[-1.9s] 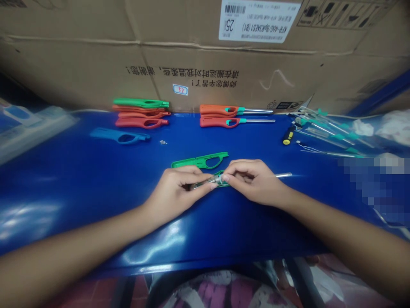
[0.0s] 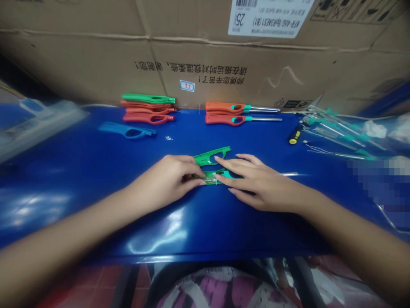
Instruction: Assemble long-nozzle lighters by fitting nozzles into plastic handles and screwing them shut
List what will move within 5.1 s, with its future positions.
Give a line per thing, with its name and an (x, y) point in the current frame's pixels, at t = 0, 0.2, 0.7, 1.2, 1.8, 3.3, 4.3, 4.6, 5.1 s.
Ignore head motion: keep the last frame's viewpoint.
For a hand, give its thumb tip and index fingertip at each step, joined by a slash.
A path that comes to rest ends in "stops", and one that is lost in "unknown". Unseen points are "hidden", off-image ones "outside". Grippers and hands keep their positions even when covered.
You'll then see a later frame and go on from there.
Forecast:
green long-nozzle lighter body: (215, 178) (215, 178) (219, 177) (220, 176) (222, 174) (222, 178) (221, 178) (222, 173) (222, 166)
green handle cover half: (207, 157) (207, 157) (207, 157) (207, 157) (205, 159) (218, 173) (217, 174) (218, 169) (219, 162)
left hand: (204, 182)/(208, 181) (204, 181)/(208, 181) (202, 182)/(208, 181) (202, 182)/(208, 178) (188, 173)/(206, 160) (208, 182)/(215, 172) (206, 183)/(212, 173) (207, 179)/(212, 168) (205, 174)/(209, 164)
right hand: (234, 190)/(216, 182) (234, 191)/(216, 182) (235, 179)/(225, 175) (240, 178)/(228, 173) (251, 161)/(233, 156) (230, 179)/(226, 165) (232, 180)/(226, 165) (235, 175)/(231, 169) (239, 167)/(238, 162)

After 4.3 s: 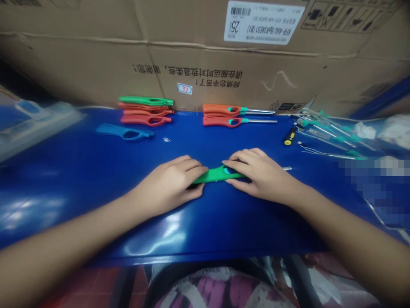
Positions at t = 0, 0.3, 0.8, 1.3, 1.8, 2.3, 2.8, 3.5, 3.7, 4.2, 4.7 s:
green long-nozzle lighter body: (218, 179) (219, 174) (219, 167) (220, 160) (219, 178) (219, 180) (220, 177) (214, 159) (217, 166) (211, 174) (214, 165)
green handle cover half: (214, 175) (215, 170) (216, 163) (217, 156) (216, 175) (215, 176) (216, 174) (209, 158) (212, 165) (207, 172) (210, 164)
left hand: (203, 183)/(209, 174) (204, 180)/(209, 169) (202, 175)/(206, 165) (202, 165)/(202, 154) (209, 171)/(216, 172) (210, 191)/(215, 178) (205, 186)/(212, 171) (199, 169)/(203, 161) (203, 175)/(207, 166) (207, 181)/(201, 185) (205, 173)/(203, 165)
right hand: (228, 180)/(223, 166) (232, 175)/(228, 170) (235, 168)/(234, 162) (241, 159)/(241, 158) (226, 184)/(218, 171) (230, 184)/(222, 171) (238, 180)/(231, 173) (250, 157)/(245, 154) (241, 166)/(235, 163) (238, 177)/(231, 174) (241, 166)/(236, 163)

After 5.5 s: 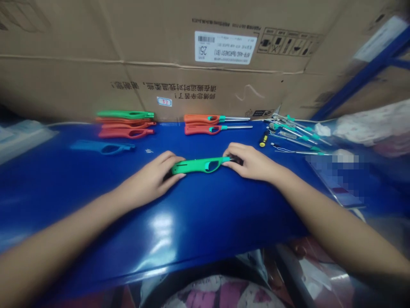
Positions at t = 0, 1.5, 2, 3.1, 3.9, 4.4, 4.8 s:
green long-nozzle lighter body: (202, 165) (207, 171) (211, 175) stops
green handle cover half: (198, 165) (201, 171) (204, 176) stops
black and yellow screwdriver: (265, 138) (266, 137) (270, 127) (240, 145) (235, 146) (219, 155) (215, 160)
small silver screw: hidden hidden hidden hidden hidden (178, 150) (177, 161)
left hand: (186, 176)/(187, 164) (188, 181)/(190, 166) (191, 189)/(194, 167) (153, 149)/(154, 152) (168, 149)/(168, 147) (173, 159)/(179, 150) (173, 159)/(175, 148)
right hand: (223, 165)/(225, 164) (254, 141)/(259, 134) (254, 125)/(254, 127) (240, 137)/(235, 144) (238, 136)/(232, 143) (222, 154)/(216, 151) (217, 160)/(212, 158)

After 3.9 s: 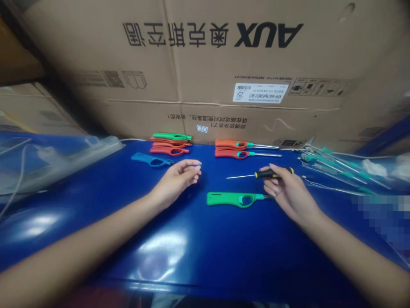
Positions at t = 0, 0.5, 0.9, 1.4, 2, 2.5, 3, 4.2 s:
black and yellow screwdriver: (266, 174) (249, 180) (245, 185) (246, 184) (251, 184) (251, 185) stops
small silver screw: hidden (210, 170) (208, 180) (210, 178) (214, 180) (214, 182) (214, 183) (214, 186)
left hand: (203, 168)/(202, 166) (205, 177)/(211, 170) (205, 177)/(208, 168) (204, 176)/(208, 169) (214, 183)/(214, 178) (215, 186)/(215, 180) stops
right hand: (269, 165)/(262, 170) (252, 180)/(245, 175) (246, 185)/(240, 182) (247, 183)/(242, 181) (252, 181)/(246, 181) (252, 182)/(247, 183) (253, 183)/(248, 184) (256, 184)/(250, 184)

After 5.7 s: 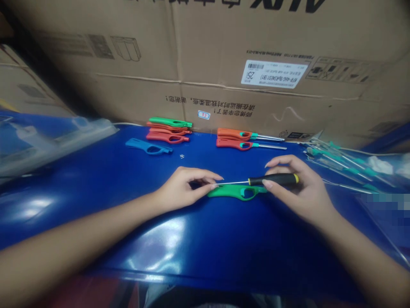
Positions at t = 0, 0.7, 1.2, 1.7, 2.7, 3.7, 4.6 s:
green long-nozzle lighter body: (236, 192) (237, 192) (256, 201) (254, 197) (249, 198) stops
green handle cover half: (231, 191) (233, 191) (252, 199) (251, 196) stops
black and yellow screwdriver: (266, 181) (285, 166) (283, 155) (275, 156) (273, 171) (266, 171) (269, 174)
small silver screw: (217, 184) (231, 188) (253, 212) (246, 212) hidden hidden hidden
left hand: (216, 187)/(223, 179) (218, 200)/(227, 178) (238, 212)/(243, 194) (236, 209)/(245, 196) (238, 211)/(244, 195) stops
right hand: (263, 181)/(268, 168) (281, 165)/(282, 161) (276, 153)/(280, 123) (266, 160)/(281, 132) (257, 186)/(286, 150) (258, 186)/(275, 149) (262, 182)/(269, 151)

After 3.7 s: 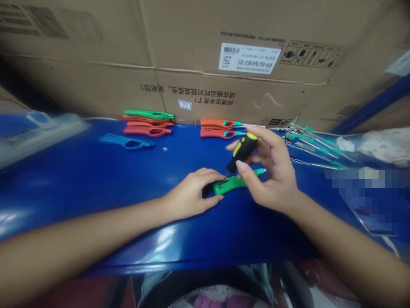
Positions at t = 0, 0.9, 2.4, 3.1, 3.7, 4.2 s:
black and yellow screwdriver: (242, 153) (244, 156) (244, 157) (244, 156) (247, 166) (240, 158)
right hand: (236, 169)/(247, 130) (239, 165)/(242, 132) (246, 160)/(238, 132) (256, 152)/(242, 129) (241, 164)/(241, 144) (243, 159)/(237, 134)

